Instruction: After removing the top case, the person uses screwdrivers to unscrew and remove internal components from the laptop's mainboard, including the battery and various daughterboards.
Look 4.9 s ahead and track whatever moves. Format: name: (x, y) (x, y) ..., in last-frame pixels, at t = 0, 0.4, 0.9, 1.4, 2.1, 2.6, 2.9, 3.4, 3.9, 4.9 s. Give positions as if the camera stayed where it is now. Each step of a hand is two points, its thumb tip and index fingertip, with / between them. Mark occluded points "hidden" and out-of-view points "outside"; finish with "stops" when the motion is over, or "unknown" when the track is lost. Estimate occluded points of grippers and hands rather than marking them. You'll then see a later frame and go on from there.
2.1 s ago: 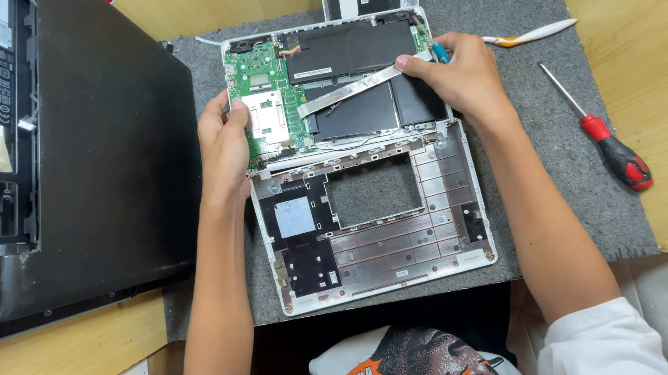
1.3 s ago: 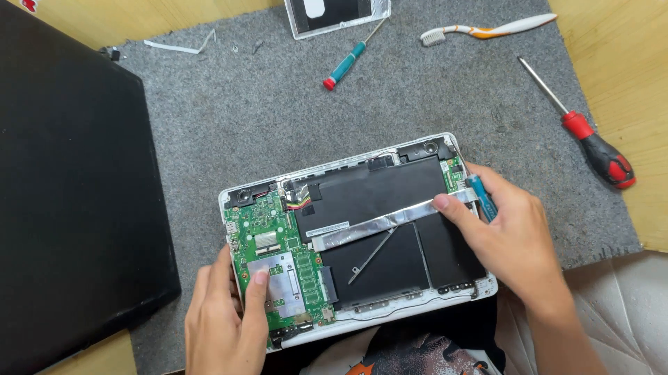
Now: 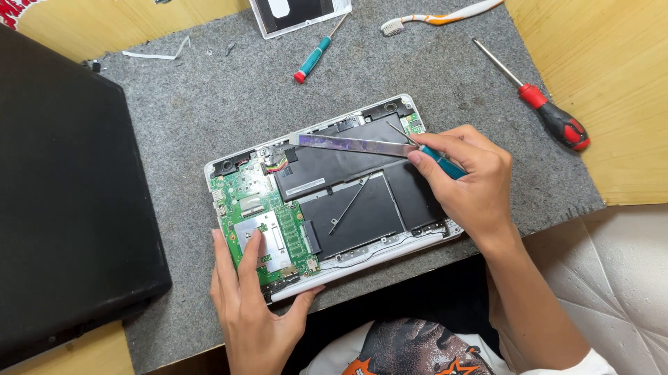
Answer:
opened white laptop: (332, 198) (336, 184) (338, 176) (341, 169) stops
silver ribbon cable: (360, 146) (373, 150) (373, 150) (376, 147) (383, 158) (487, 122) (496, 92) stops
short teal precision screwdriver: (438, 159) (533, 163) (539, 115) (539, 115) (544, 121) (650, 140) (591, 138) (508, 144) (477, 171) (492, 168)
thin metal drive bracket: hidden hidden hidden hidden hidden hidden hidden hidden (352, 200) (374, 220)
left hand: (316, 283)/(256, 235) (313, 270)/(263, 223) (297, 251)/(263, 212) (351, 149)/(365, 108) (334, 143)/(336, 142) (455, 78)/(468, 80) (479, 81)/(496, 38) (401, 252)/(377, 212) (368, 251)/(375, 238) (334, 224)/(344, 222)
right hand: (412, 151)/(414, 136) (515, 149)/(519, 144) (425, 168)/(432, 135) (523, 158)/(522, 157) (538, 126)/(556, 122) (642, 155)/(644, 160) (579, 151)/(608, 158) (532, 147)/(521, 147) (488, 178)/(500, 171) (493, 173)/(501, 170)

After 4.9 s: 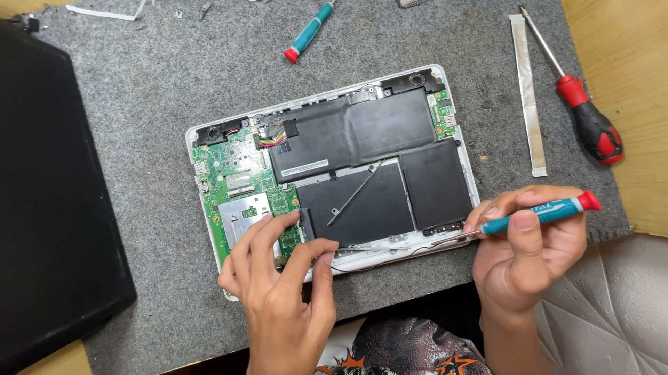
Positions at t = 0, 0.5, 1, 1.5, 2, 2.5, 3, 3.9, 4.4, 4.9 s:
short teal precision screwdriver: (527, 218) (523, 218) (575, 194) (499, 192) (540, 183) (566, 186) (558, 190) (599, 210) (550, 192) outside
thin metal drive bracket: (354, 194) (349, 180) (342, 180) (345, 175) stops
thin metal drive bracket: (371, 248) (366, 249) (366, 249) (366, 249) (366, 249) (377, 232) (379, 236) (364, 237) stops
left hand: (324, 254)/(335, 253) (312, 202)/(320, 194) (301, 207)/(297, 191) (297, 188)/(303, 187) (345, 229)/(332, 200) (355, 234)/(358, 240) (362, 236)/(365, 240) (413, 281)/(414, 268) (127, 207)/(144, 201) (161, 133)/(163, 126)
right hand: (521, 212)/(530, 204) (518, 212)/(522, 206) (573, 190)/(561, 189) (478, 199)/(478, 192) (519, 194)/(517, 185) (540, 196)/(538, 192) (538, 202)/(532, 194) (601, 215)/(589, 203) (552, 196)/(575, 177) outside

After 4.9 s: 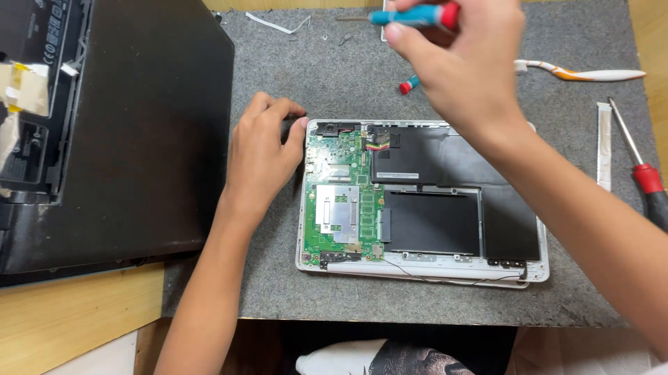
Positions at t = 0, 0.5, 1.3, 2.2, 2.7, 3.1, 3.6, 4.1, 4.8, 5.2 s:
short teal precision screwdriver: (409, 17) outside (363, 54) (561, 306) (532, 302) (533, 291) (502, 345) (523, 351) (545, 346) (528, 343)
left hand: (303, 120)/(302, 115) (299, 128)/(298, 118) (279, 95)/(274, 62) (390, 257)/(387, 248) (378, 269)/(371, 257) (379, 271)/(368, 269) (412, 274)/(408, 260) (424, 286)/(413, 260) (373, 285)/(344, 281) (362, 258)/(348, 242)
right hand: (391, 28)/(398, 15) (279, 2)/outside (346, 57)/(359, 42) (586, 324)/(563, 299) (533, 308)/(532, 296) (533, 290)/(537, 287) outside/(525, 368) outside/(550, 367) outside/(565, 356) (561, 372)/(546, 355)

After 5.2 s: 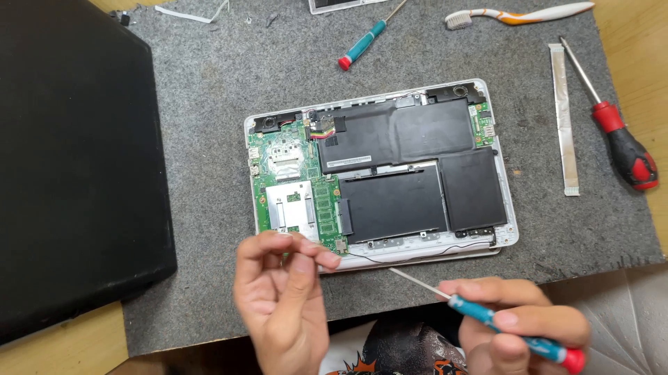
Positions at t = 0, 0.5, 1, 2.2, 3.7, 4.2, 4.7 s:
short teal precision screwdriver: (488, 317) (468, 322) (609, 259) (549, 264) (575, 203) (635, 179) (621, 182)
long teal precision screwdriver: (367, 40) (367, 40) (367, 40) (367, 40) (367, 40) (374, 39) (525, 275)
left hand: (305, 259)/(288, 244) (361, 275)/(331, 277) (199, 246)/(217, 236) (479, 264)/(468, 247) (378, 53)/(354, 27) (381, 66)/(370, 56) (560, 294)/(530, 259)
right hand: (521, 344)/(509, 324) (497, 341)/(487, 330) (652, 258)/(633, 249) (519, 244)/(549, 241) (601, 214)/(582, 207) (640, 186)/(648, 179) (524, 268)/(523, 247)

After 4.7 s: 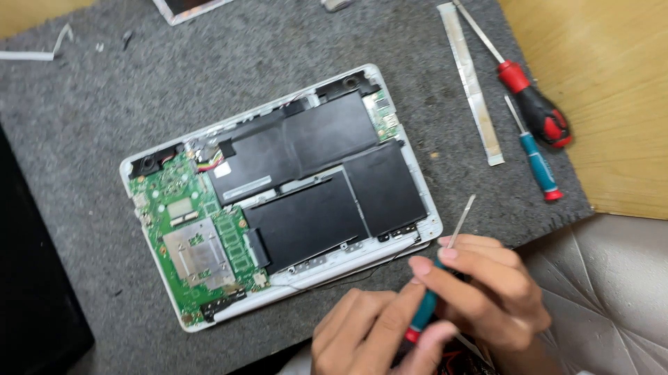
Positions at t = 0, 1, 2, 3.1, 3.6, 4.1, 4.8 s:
long teal precision screwdriver: (431, 292) (482, 255) (440, 272) (431, 246) (448, 245) (421, 246) (406, 244)
left hand: (452, 321)/(426, 281) (385, 289)/(384, 265) (396, 274)/(437, 249) (409, 270)/(442, 263) (395, 265)/(452, 240) (423, 283)/(439, 249) (417, 258)/(371, 272)
right hand: (427, 287)/(422, 264) (429, 242)/(463, 227) (409, 253)/(437, 279) (404, 249)/(409, 236) (407, 253)/(387, 232) (415, 256)/(415, 248) (396, 252)/(399, 245)

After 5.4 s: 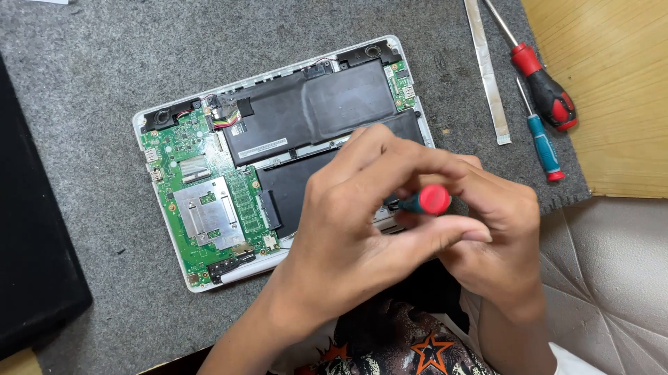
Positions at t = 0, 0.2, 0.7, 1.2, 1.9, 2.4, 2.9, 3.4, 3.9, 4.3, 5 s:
long teal precision screwdriver: (420, 202) (443, 202) (437, 217) (432, 211) (475, 186) (460, 191) (451, 199) (491, 198) (492, 178) (476, 178) (497, 180)
left hand: (485, 231)/(462, 174) (435, 215)/(466, 181) (446, 224)/(461, 212) (479, 233)/(433, 211) (379, 209)/(396, 193) (370, 204)/(390, 186) (374, 203)/(393, 188) (394, 220)/(406, 189) (317, 235)/(308, 242) (105, 314)/(89, 309) (119, 280)/(90, 270)
right hand: (404, 211)/(414, 206) (426, 216)/(426, 213) (414, 223)/(416, 191) (427, 214)/(411, 198) (432, 195)/(438, 180) (421, 201)/(423, 186) (416, 202)/(414, 178) (450, 200)/(454, 172) (457, 187)/(461, 162) (490, 176)/(482, 150) (489, 189)/(486, 161)

